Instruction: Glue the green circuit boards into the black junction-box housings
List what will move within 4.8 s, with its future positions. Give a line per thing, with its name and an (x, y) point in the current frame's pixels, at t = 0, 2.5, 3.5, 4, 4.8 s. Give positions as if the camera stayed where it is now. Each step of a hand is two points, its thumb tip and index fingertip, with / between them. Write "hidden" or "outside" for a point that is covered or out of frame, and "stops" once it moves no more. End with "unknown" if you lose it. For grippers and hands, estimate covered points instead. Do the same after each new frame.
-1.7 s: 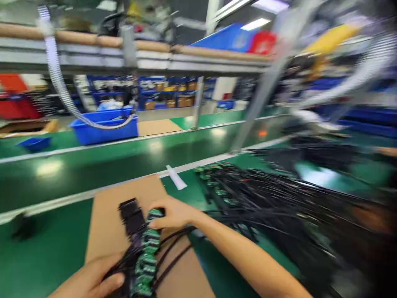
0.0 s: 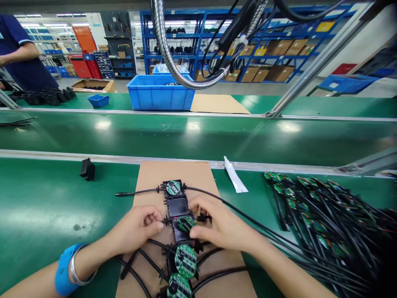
round green circuit board with black cables: (185, 223) (180, 204) stops
round green circuit board with black cables: (179, 287) (187, 273) (176, 262) (179, 256) (179, 256)
right hand: (192, 229)/(192, 215) outside/(194, 270) (208, 269)/(204, 271) (229, 295)/outside (228, 173)/(232, 172)

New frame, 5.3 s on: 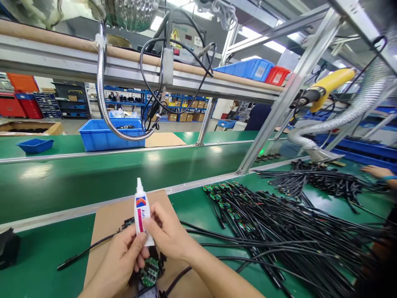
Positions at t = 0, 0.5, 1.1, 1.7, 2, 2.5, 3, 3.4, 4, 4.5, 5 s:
white glue tube: (143, 214) (135, 218) (138, 230) (138, 217) (143, 172) (136, 197) (140, 199) (145, 200) (146, 196) (148, 216) (157, 220)
left hand: (148, 231)/(148, 240) (139, 234)/(140, 252) (140, 234)/(146, 242) (138, 209)/(139, 219) (117, 207)/(133, 212) (135, 255)/(139, 234) (136, 254)/(138, 233) (135, 255)/(138, 234) (134, 255)/(138, 234) (140, 295)/(145, 257) (139, 294)/(146, 258)
right hand: (143, 221)/(147, 225) (140, 236)/(143, 246) (141, 234)/(144, 246) (142, 217)/(126, 211) (130, 178)/(122, 178) (124, 183)/(127, 195) (125, 187)/(130, 199) (131, 187)/(135, 200) (134, 183)/(138, 196) (132, 203)/(134, 217) (137, 208)/(142, 222)

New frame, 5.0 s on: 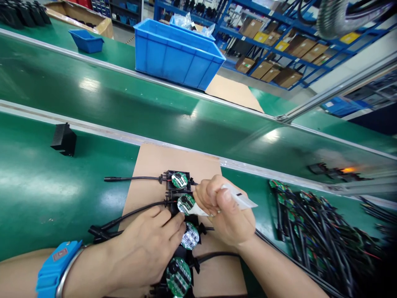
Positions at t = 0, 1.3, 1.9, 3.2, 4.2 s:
white glue tube: (223, 203) (222, 240) (236, 241) outside hidden
left hand: (177, 254)/(188, 224) (173, 295)/(189, 266) (174, 295)/(189, 266) outside outside
right hand: (224, 188)/(216, 207) (224, 225)/(214, 244) (241, 228)/(230, 246) outside unknown

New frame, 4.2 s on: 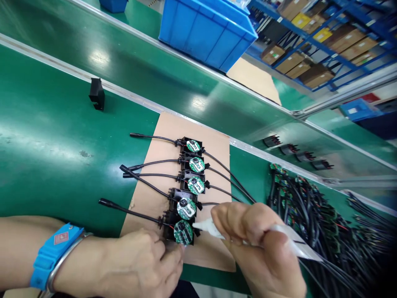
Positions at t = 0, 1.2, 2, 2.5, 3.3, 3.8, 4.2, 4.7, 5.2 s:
round green circuit board with black cables: (183, 233) (182, 231) (194, 244) (206, 258) (204, 247) (189, 231) (183, 227) stops
white glue tube: (257, 238) (230, 240) (220, 249) (261, 155) (260, 168) stops
left hand: (166, 274)/(184, 259) (162, 276)/(181, 260) (223, 250)/(228, 237) (216, 209)/(221, 197) (159, 235)/(167, 238) (168, 226)/(173, 225) (164, 223)/(172, 223) (151, 222)/(158, 225) (154, 243)/(171, 223)
right hand: (276, 231)/(250, 245) (242, 236)/(228, 248) outside/(223, 280) (259, 157)/(262, 153) (231, 269)/(214, 259) (205, 252)/(197, 252) (196, 258)/(179, 229) (193, 258)/(178, 228) (189, 257)/(176, 225)

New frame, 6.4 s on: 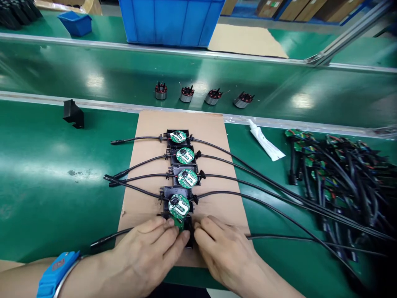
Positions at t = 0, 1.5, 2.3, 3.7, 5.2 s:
round green circuit board with black cables: (179, 206) (180, 201) (177, 196) (180, 198) (179, 199)
left hand: (174, 258)/(190, 235) (154, 202)/(165, 200) (159, 197)/(165, 202) (173, 214)/(182, 210) (166, 211)/(183, 203)
right hand: (205, 237)/(200, 246) (214, 221)/(206, 226) (189, 212)/(177, 192) (208, 216)/(200, 215) (202, 202)/(194, 206)

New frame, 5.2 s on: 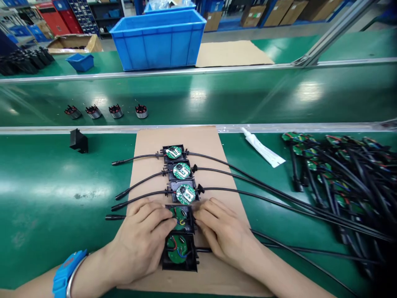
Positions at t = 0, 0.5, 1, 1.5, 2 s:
round green circuit board with black cables: (179, 219) (181, 226) stops
left hand: (164, 232)/(181, 223) (168, 233)/(182, 218) (160, 193)/(164, 196) (171, 189)/(174, 190) (161, 200)/(169, 197)
right hand: (201, 220)/(194, 225) (208, 219)/(200, 224) (220, 212)/(217, 219) (204, 203)/(196, 201) (198, 202)/(185, 196)

